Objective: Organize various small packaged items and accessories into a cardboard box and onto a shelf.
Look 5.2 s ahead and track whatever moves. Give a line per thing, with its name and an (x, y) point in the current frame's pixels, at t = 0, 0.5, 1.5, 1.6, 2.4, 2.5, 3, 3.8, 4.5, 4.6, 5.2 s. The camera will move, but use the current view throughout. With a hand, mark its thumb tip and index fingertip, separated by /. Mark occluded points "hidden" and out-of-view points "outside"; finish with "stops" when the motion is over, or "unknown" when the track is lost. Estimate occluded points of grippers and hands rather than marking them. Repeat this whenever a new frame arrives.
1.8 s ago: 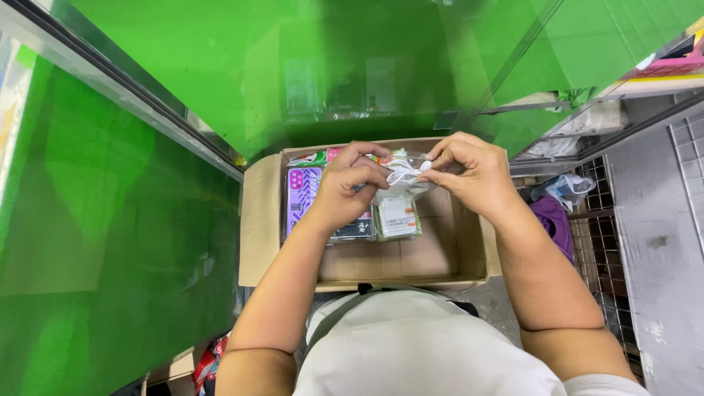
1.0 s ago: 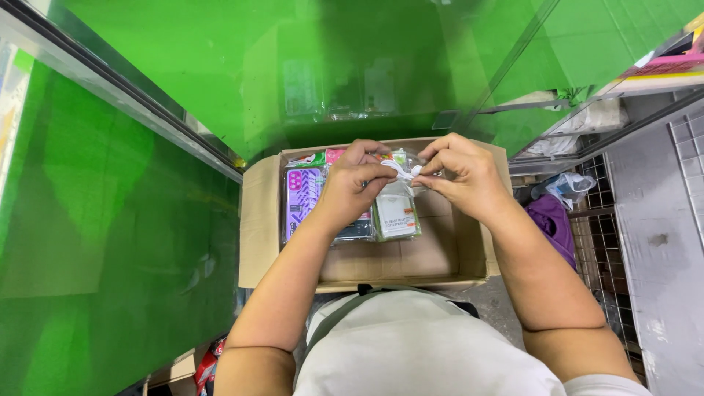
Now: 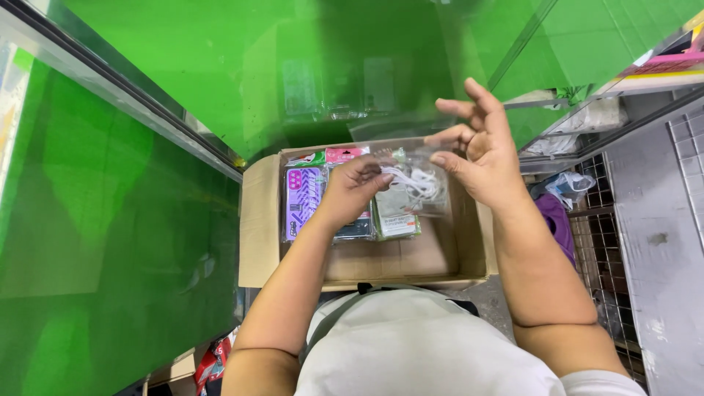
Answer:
clear packet of white earphones: (414, 185) (403, 188) (413, 206) (407, 207) (397, 196) (393, 192) (358, 189) (316, 247) (312, 254) (314, 253) (314, 263)
left hand: (390, 179)/(394, 163) (380, 161)/(386, 156) (381, 184)/(391, 176) (370, 185)/(387, 180) (366, 172)/(376, 161) (366, 166)/(364, 137) (352, 220)/(359, 214) (299, 253)/(296, 227) (290, 248)/(292, 245) (290, 244)/(292, 243) (327, 174)/(329, 167)
right hand: (437, 157)/(468, 87) (430, 159)/(427, 150) (437, 172)/(423, 161) (445, 180)/(424, 165) (423, 178)/(420, 159) (420, 175)/(420, 157) (414, 167)/(371, 171) (331, 256)/(328, 242) (324, 262)/(322, 246) (329, 264)/(331, 249) (473, 51)/(471, 23)

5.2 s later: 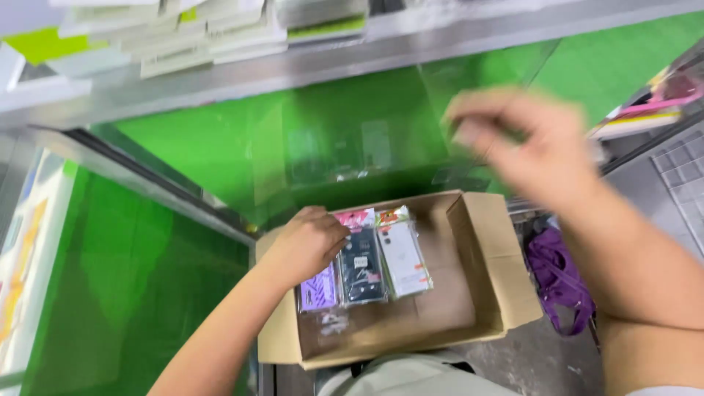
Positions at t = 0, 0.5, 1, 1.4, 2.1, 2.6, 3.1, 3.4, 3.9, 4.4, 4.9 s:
clear plastic bag with pink tab: hidden outside (527, 51) (432, 214) (379, 271) (385, 268) (389, 285) (389, 285) (394, 286) (375, 282) (360, 276)
white wired earphones: hidden outside (496, 80) (424, 224) (384, 257) (380, 260) (373, 270) (380, 265) (402, 260) (429, 243) (453, 223)
left hand: (342, 243)/(342, 236) (453, 114)/(457, 106) (472, 121)/(450, 63) (406, 238)/(387, 193) (333, 260)/(352, 237) (358, 280)/(362, 255) (359, 268)/(366, 248) (375, 267)/(378, 249) (386, 269)/(394, 251) (355, 277)/(366, 244) (341, 278)/(349, 254)
right hand: (465, 137)/(459, 115) outside (517, 112)/(552, 80) (475, 217)/(453, 202) (422, 240)/(427, 215) (433, 243)/(436, 226) (442, 257)/(431, 254) (435, 268)/(427, 258) (424, 267)/(420, 251) (448, 253)/(448, 244) (461, 231)/(459, 224)

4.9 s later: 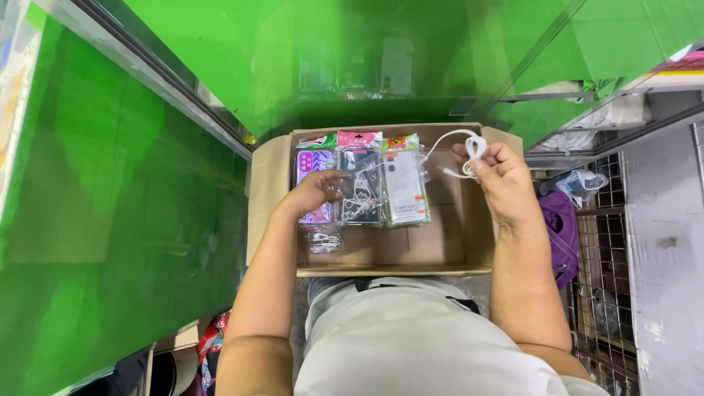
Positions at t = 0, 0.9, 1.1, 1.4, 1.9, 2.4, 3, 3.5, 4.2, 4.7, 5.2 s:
clear plastic bag with pink tab: (359, 192) (349, 182) (349, 182) (349, 182) (349, 182) (349, 182) (349, 182) (349, 182) (349, 182) (359, 193) (361, 198)
white wired earphones: (468, 152) (515, 120) (524, 127) (555, 127) (432, 149) (434, 155) (478, 145) (484, 151) (423, 163) (464, 162) (450, 167)
left hand: (338, 198)/(350, 176) (426, 203)/(415, 134) (452, 194)/(444, 141) (421, 195)/(420, 197) (419, 146)/(431, 140) (436, 147)/(439, 139) (427, 215)/(425, 182) (413, 195)/(415, 193) (416, 166)/(408, 162) (367, 166)/(348, 135) (364, 172)/(370, 146)
right hand: (473, 162)/(474, 153) (531, 130)/(528, 127) (531, 137)/(528, 117) (574, 130)/(556, 122) (442, 156)/(434, 146) (421, 176)/(421, 142) (480, 139)/(473, 130) (485, 145)/(478, 133) (419, 177)/(410, 159) (456, 167)/(449, 156) (447, 171)/(442, 160)

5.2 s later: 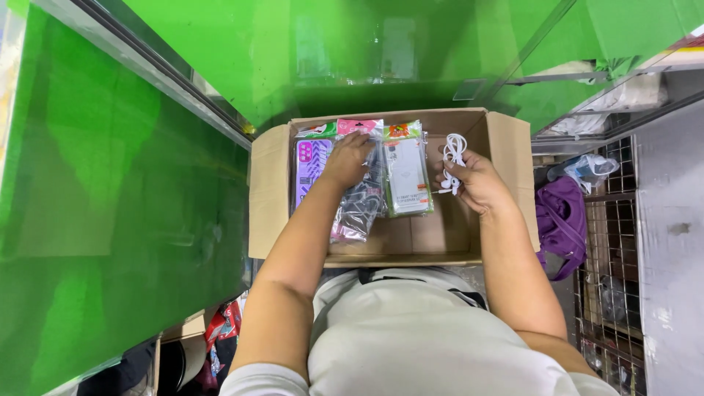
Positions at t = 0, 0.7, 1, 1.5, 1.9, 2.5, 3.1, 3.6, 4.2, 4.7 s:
clear plastic bag with pink tab: (361, 192) (366, 194) (365, 195) (367, 200) (365, 207) (384, 214) (391, 213) (393, 209) (395, 210) (393, 195)
white wired earphones: (452, 160) (430, 144) (427, 138) (406, 151) (413, 151) (460, 124) (402, 148) (399, 151) (404, 165) (404, 176)
left hand: (364, 165)/(370, 139) (370, 160)/(380, 140) (374, 165)/(390, 148) (385, 159)/(388, 149) (381, 161)/(389, 154) (380, 180)/(386, 180) (388, 183)/(395, 182) (395, 176)/(399, 172) (392, 183)/(401, 181) (388, 172)/(394, 172)
right hand: (449, 163)/(443, 153) (425, 151)/(421, 142) (422, 142)/(419, 131) (400, 154)/(396, 148) (406, 162)/(405, 152) (437, 129)/(437, 129) (396, 153)/(404, 142) (400, 155)/(411, 153) (407, 174)/(407, 165) (411, 166)/(410, 156)

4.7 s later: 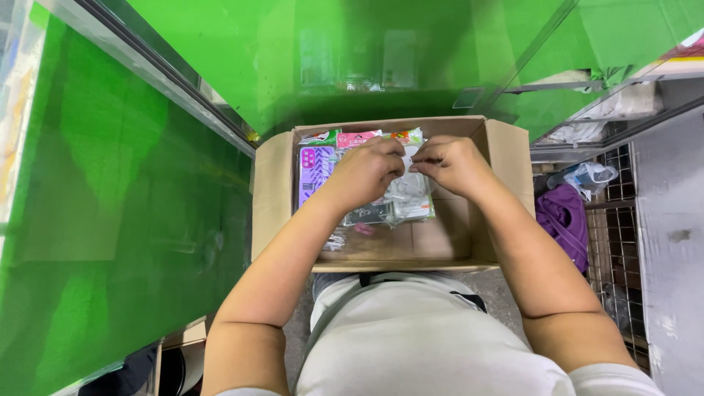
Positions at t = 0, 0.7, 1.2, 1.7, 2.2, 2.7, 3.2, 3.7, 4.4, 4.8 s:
clear plastic bag with pink tab: (396, 196) (403, 160) (424, 166) (429, 163) (410, 173) (409, 174) (404, 156) (425, 180) (419, 182) (427, 173)
white wired earphones: (407, 178) (403, 160) (424, 168) (429, 165) (413, 179) (411, 177) (403, 159) (428, 188) (425, 183) (431, 175)
left hand: (392, 175)/(397, 174) (398, 169)/(410, 153) (414, 180)/(425, 131) (403, 186)/(410, 165) (414, 157)/(418, 144) (410, 160)/(404, 148) (382, 145)/(402, 106) (404, 150)/(412, 126) (377, 161)/(390, 161) (407, 191)/(417, 178)
right hand: (414, 169)/(413, 159) (441, 147)/(432, 139) (454, 141)/(442, 133) (438, 141)/(425, 134) (441, 133)/(431, 124) (435, 149)/(437, 138) (440, 145)/(444, 138) (441, 143)/(460, 89) (464, 159)/(443, 156) (476, 154)/(454, 149)

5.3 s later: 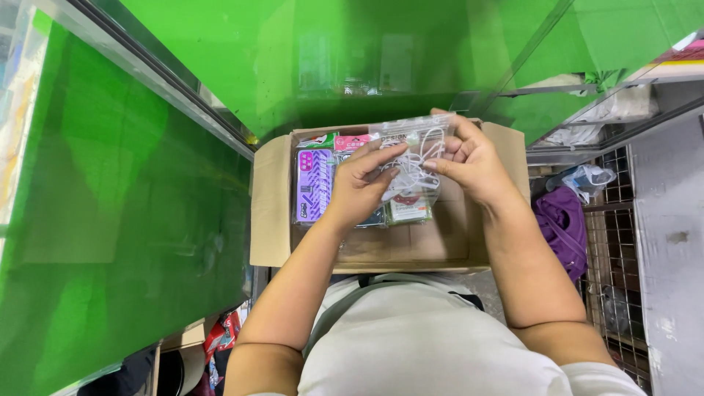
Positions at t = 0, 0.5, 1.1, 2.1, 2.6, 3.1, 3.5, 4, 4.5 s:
clear plastic bag with pink tab: (409, 162) (395, 167) (330, 223) (299, 236) (321, 259) (321, 259) (321, 259) hidden hidden
white wired earphones: (415, 165) (395, 172) (330, 220) (296, 237) (321, 259) (321, 259) (321, 259) hidden hidden
clear packet of white earphones: hidden hidden hidden hidden hidden hidden outside (400, 101) (362, 113)
left hand: (396, 172)/(402, 146) (349, 147)/(371, 148) (339, 227)/(336, 198) (298, 219)/(296, 215) (318, 192)/(318, 185) (390, 138)/(395, 124) (477, 99)/(479, 36) (404, 126)/(397, 111) (356, 139)/(358, 121)
right hand: (432, 164)/(436, 111) (434, 175)/(417, 170) (363, 232)/(355, 206) (346, 257)/(349, 247) (424, 141)/(418, 123) unknown

